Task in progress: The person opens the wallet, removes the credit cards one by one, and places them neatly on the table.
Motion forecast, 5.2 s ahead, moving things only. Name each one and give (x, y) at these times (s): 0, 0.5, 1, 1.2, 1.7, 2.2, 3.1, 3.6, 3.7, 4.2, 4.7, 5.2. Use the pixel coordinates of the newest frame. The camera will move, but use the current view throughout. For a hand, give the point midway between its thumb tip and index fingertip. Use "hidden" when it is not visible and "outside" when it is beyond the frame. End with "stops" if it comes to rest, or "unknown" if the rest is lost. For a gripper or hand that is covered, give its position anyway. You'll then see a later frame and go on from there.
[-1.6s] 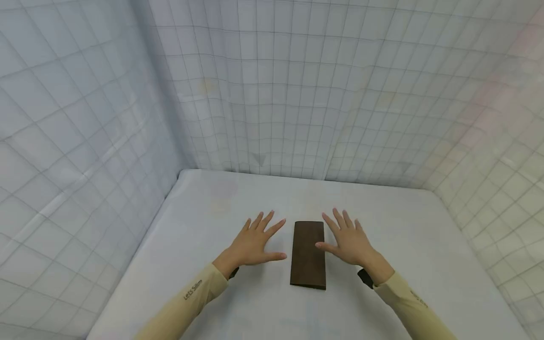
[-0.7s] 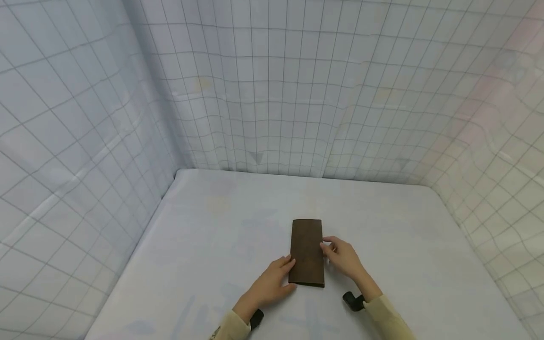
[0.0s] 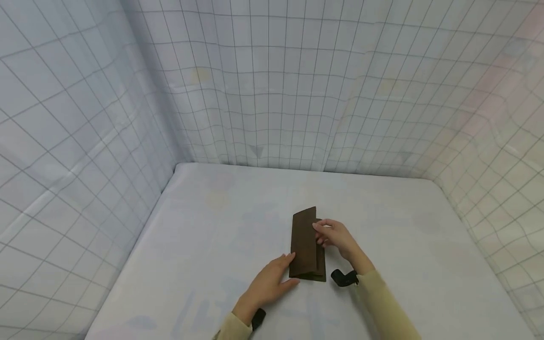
brown leather wallet: (307, 246) (304, 247) (295, 246) stops
left hand: (288, 266) (286, 257) (260, 252) (254, 254) (250, 260) (250, 259) (272, 252) (265, 256) stops
right hand: (305, 227) (297, 228) (306, 235) (309, 237) (309, 235) (299, 226) (284, 233) (285, 234) (285, 235) (285, 226) (281, 222) (282, 223)

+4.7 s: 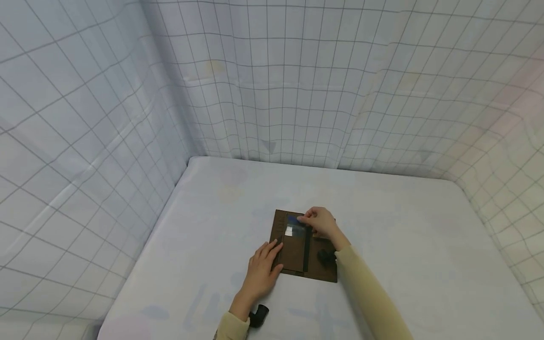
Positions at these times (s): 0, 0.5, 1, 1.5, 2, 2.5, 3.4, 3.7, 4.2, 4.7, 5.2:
blue credit card: (294, 221) (294, 221) (296, 220) (295, 220) (294, 220) (296, 218) (297, 218) (298, 216) (301, 215) (303, 214) (309, 214)
right hand: (293, 220) (293, 220) (293, 220) (292, 220) (292, 221) (292, 218) (293, 216) (295, 212) (298, 210) (303, 208) (312, 214)

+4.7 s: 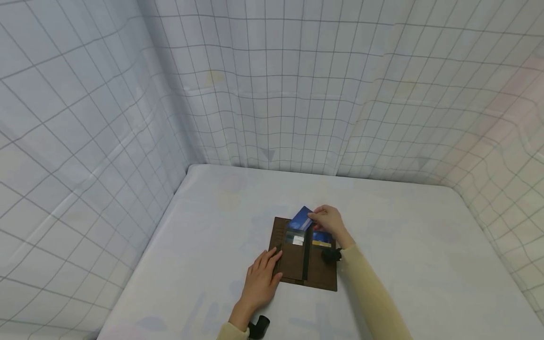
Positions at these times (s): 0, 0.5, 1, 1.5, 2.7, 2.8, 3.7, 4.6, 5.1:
blue credit card: (301, 220) (307, 220) (310, 222) (316, 220) (352, 220) stops
right hand: (302, 215) (311, 220) (314, 223) (319, 221) (355, 222) (355, 223) (357, 228) stops

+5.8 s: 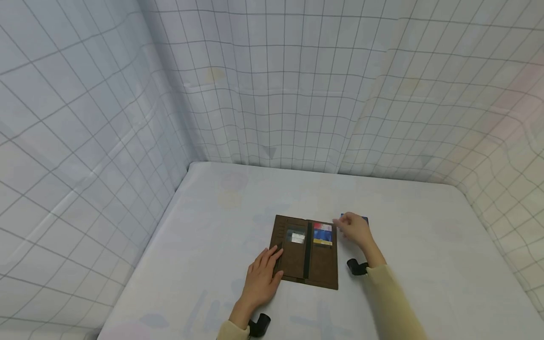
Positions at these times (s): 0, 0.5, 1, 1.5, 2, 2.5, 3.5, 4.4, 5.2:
right hand: (328, 223) (296, 230) (295, 230) (293, 231) (294, 232) (293, 229) (292, 230) (292, 226) (293, 222)

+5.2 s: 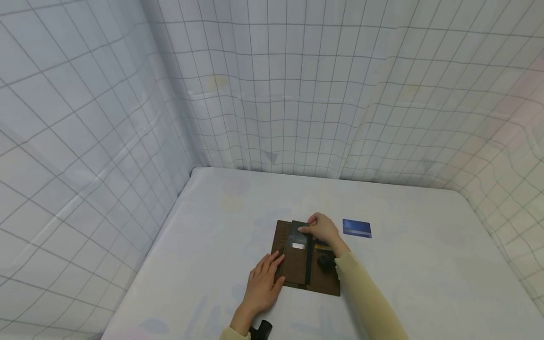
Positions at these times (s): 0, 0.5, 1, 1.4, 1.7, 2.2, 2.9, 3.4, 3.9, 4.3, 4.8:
black credit card: (299, 231) (299, 231) (299, 230) (299, 228) (300, 227) (301, 226) (303, 227) (304, 227) (307, 226) (309, 226) (312, 224)
right hand: (294, 227) (294, 226) (295, 224) (297, 221) (298, 220) (300, 220) (305, 222) (308, 224) (311, 227) (312, 228) (316, 226)

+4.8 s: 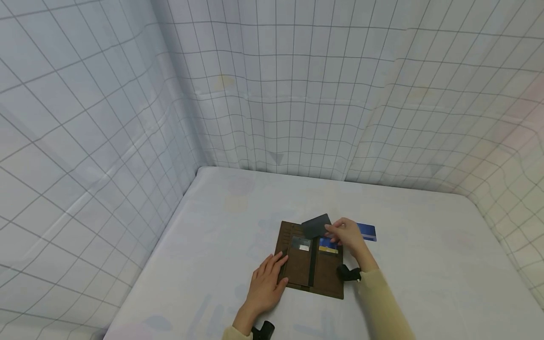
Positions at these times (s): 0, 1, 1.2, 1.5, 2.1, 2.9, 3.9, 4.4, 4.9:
black credit card: (316, 226) (343, 216) (352, 216) (369, 216) (389, 222) (395, 233) stops
right hand: (320, 228) (347, 221) (356, 220) (373, 220) (393, 227) (399, 238) (399, 244) (398, 243) (379, 238)

